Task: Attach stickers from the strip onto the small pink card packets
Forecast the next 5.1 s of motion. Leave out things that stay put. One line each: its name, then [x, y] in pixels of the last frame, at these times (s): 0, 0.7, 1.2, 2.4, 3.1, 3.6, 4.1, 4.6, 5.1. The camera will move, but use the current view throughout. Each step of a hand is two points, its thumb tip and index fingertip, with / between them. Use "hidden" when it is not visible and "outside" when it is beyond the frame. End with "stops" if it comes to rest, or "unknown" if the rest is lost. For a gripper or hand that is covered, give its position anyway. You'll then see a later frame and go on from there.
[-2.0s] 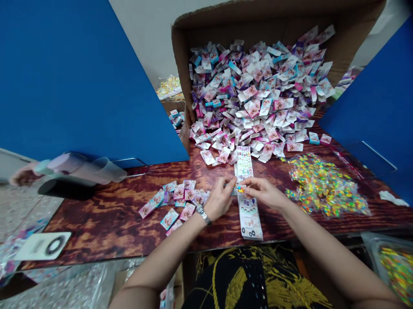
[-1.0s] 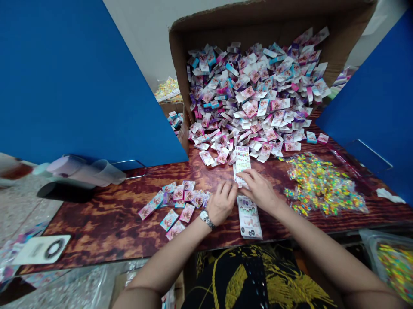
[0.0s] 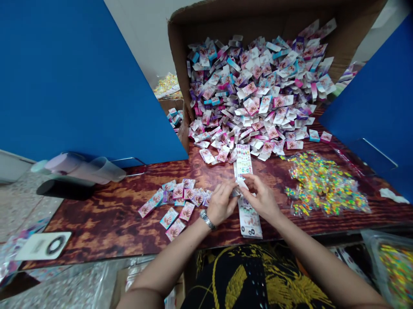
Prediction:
small blue-edged printed box: [237, 189] [236, 186] [237, 185] [241, 187] [236, 190] [237, 189] [229, 189] [196, 170] [196, 170]
colorful sticker sheet: [244, 166] [244, 166] [244, 166] [244, 166] [244, 166] [244, 166] [244, 166] [243, 176] [227, 195]
left hand: [236, 197]/[239, 185] [234, 194]/[237, 181] [233, 193]/[237, 181] [238, 197]/[243, 187] [236, 196]/[237, 181] [237, 196]/[235, 176] [227, 193]/[225, 175] [241, 200]/[244, 203] [235, 187]/[235, 182]
right hand: [244, 189]/[242, 179] [241, 188]/[238, 187] [242, 189]/[237, 185] [242, 188]/[241, 181] [242, 188]/[238, 186] [243, 191]/[239, 181] [242, 189]/[238, 175] [247, 185]/[243, 180] [247, 213]/[234, 209]

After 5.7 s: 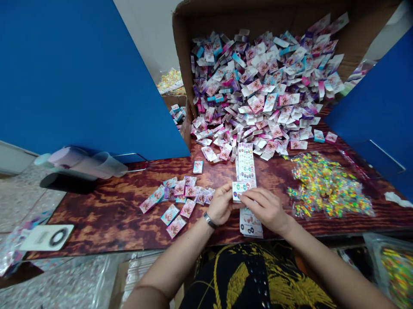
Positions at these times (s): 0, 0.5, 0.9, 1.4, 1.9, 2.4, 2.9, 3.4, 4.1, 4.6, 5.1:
colorful sticker sheet: [241, 191] [236, 205] [243, 204] [240, 209] [237, 214] [238, 218] [226, 191] [238, 186] [241, 180] [257, 181] [251, 182]
colorful sticker sheet: hidden hidden [244, 182] [245, 183] [248, 178] [246, 185] [247, 179] [247, 168] stops
left hand: [241, 189]/[243, 186] [231, 177]/[237, 173] [246, 186]/[245, 176] [253, 207]/[248, 188] [247, 217]/[248, 196] [246, 214]/[246, 193] [227, 181]/[232, 178] [239, 178]/[241, 173] [240, 184]/[242, 177] [250, 188]/[248, 184] [246, 185]/[243, 181]
right hand: [249, 202]/[239, 199] [251, 220]/[244, 212] [249, 184]/[249, 185] [248, 176]/[249, 170] [255, 163]/[255, 159] [256, 179]/[252, 172] [250, 204]/[243, 192] [253, 205]/[241, 199] [251, 196]/[239, 190] [260, 185]/[256, 181] [290, 187]/[288, 188]

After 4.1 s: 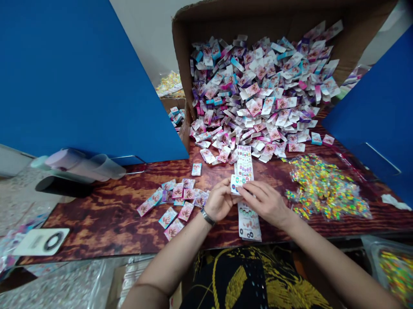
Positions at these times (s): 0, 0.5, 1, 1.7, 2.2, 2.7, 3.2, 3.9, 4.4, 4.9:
colorful sticker sheet: [239, 184] [245, 188] [243, 188] [229, 163] [206, 165] [192, 176] [199, 197] [233, 186] [236, 189] [241, 191]
small pink printed box: hidden hidden hidden [219, 202] [219, 202] [219, 202] [219, 202] [230, 198] [233, 199] [238, 194]
small bag of colorful beads: hidden hidden [289, 191] [249, 185] [252, 184] [249, 184] [252, 186] [241, 190] [241, 192] [245, 194]
left hand: [239, 187]/[241, 180] [248, 191]/[246, 187] [245, 188]/[242, 184] [227, 173]/[232, 163] [204, 167]/[211, 161] [197, 183]/[195, 176] [202, 204]/[200, 192] [230, 178]/[242, 191] [234, 177]/[241, 191] [236, 199]/[242, 186]
right hand: [250, 199]/[238, 193] [259, 188]/[255, 184] [289, 190]/[287, 191] [254, 187]/[252, 184] [259, 186]/[256, 182] [258, 189]/[256, 185] [258, 190]/[255, 186] [247, 190]/[244, 190] [245, 194]/[246, 191] [249, 195]/[245, 193]

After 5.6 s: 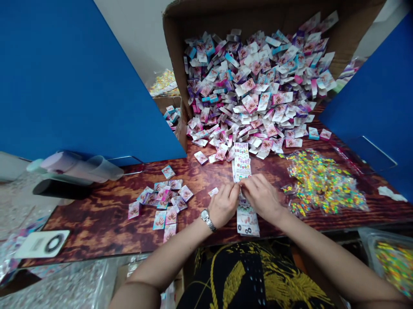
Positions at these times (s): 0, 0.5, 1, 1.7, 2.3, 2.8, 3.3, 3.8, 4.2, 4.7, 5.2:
colorful sticker sheet: [242, 166] [242, 166] [242, 166] [242, 166] [242, 166] [242, 166] [242, 166] [241, 174] [225, 200] [242, 191] [237, 187]
small pink printed box: [239, 187] [242, 188] [241, 188] [238, 189] [237, 189] [234, 189] [205, 185] [179, 182] stops
left hand: [236, 197]/[240, 185] [241, 197]/[244, 185] [240, 197]/[243, 184] [237, 197]/[237, 179] [236, 196]/[235, 177] [235, 196]/[230, 175] [206, 191]/[201, 176] [232, 194]/[235, 198] [233, 184]/[235, 179] [245, 202]/[248, 202] [232, 187]/[236, 184]
right hand: [245, 187]/[241, 184] [246, 187]/[246, 179] [247, 189]/[245, 181] [245, 192]/[237, 186] [243, 198]/[239, 183] [239, 196]/[240, 176] [245, 195]/[241, 179] [246, 194]/[239, 186] [243, 223]/[231, 220] [251, 179]/[246, 173] [246, 201]/[235, 197]

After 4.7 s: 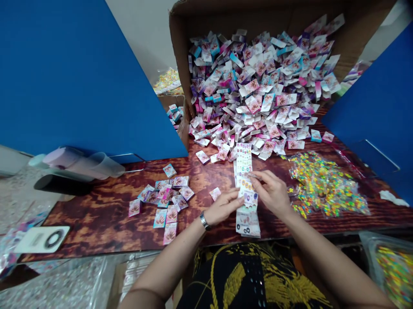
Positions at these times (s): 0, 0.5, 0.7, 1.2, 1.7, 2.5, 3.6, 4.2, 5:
colorful sticker sheet: [247, 191] [243, 186] [254, 183] [250, 171] [244, 171] [208, 162] [236, 174] hidden hidden
small purple-edged printed box: [203, 157] [203, 157] [203, 157] [203, 157] [203, 157] [201, 160] [231, 178] [236, 179] [239, 181]
small bag of colorful beads: hidden hidden [292, 187] [286, 187] [248, 178] [240, 173] [240, 181] hidden hidden
left hand: [246, 203]/[250, 203] [234, 187]/[238, 184] [241, 190]/[243, 187] [244, 177]/[242, 175] [245, 179]/[245, 175] [209, 170]/[206, 159] [232, 187]/[238, 172] [234, 188]/[239, 176] [238, 191]/[241, 181]
right hand: [254, 179]/[248, 174] [247, 202]/[237, 197] [250, 191]/[247, 187] [288, 186]/[284, 186] [248, 178]/[244, 174] [244, 175]/[242, 172] [242, 181]/[237, 180] [242, 184]/[238, 180] [244, 184]/[240, 175]

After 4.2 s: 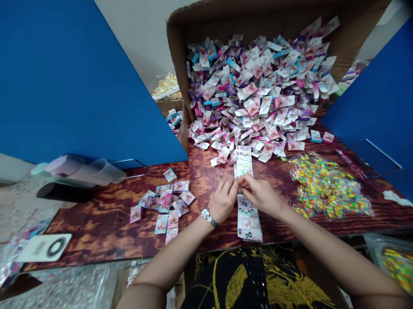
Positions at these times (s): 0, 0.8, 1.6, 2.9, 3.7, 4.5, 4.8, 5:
small purple-edged printed box: [237, 183] [240, 186] [238, 189] stops
right hand: [243, 188]/[239, 184] [245, 188]/[241, 179] [243, 188]/[240, 186] [242, 189]/[237, 184] [243, 194]/[241, 184] [244, 191]/[240, 192] [244, 191]/[238, 189] [243, 196]/[236, 185]

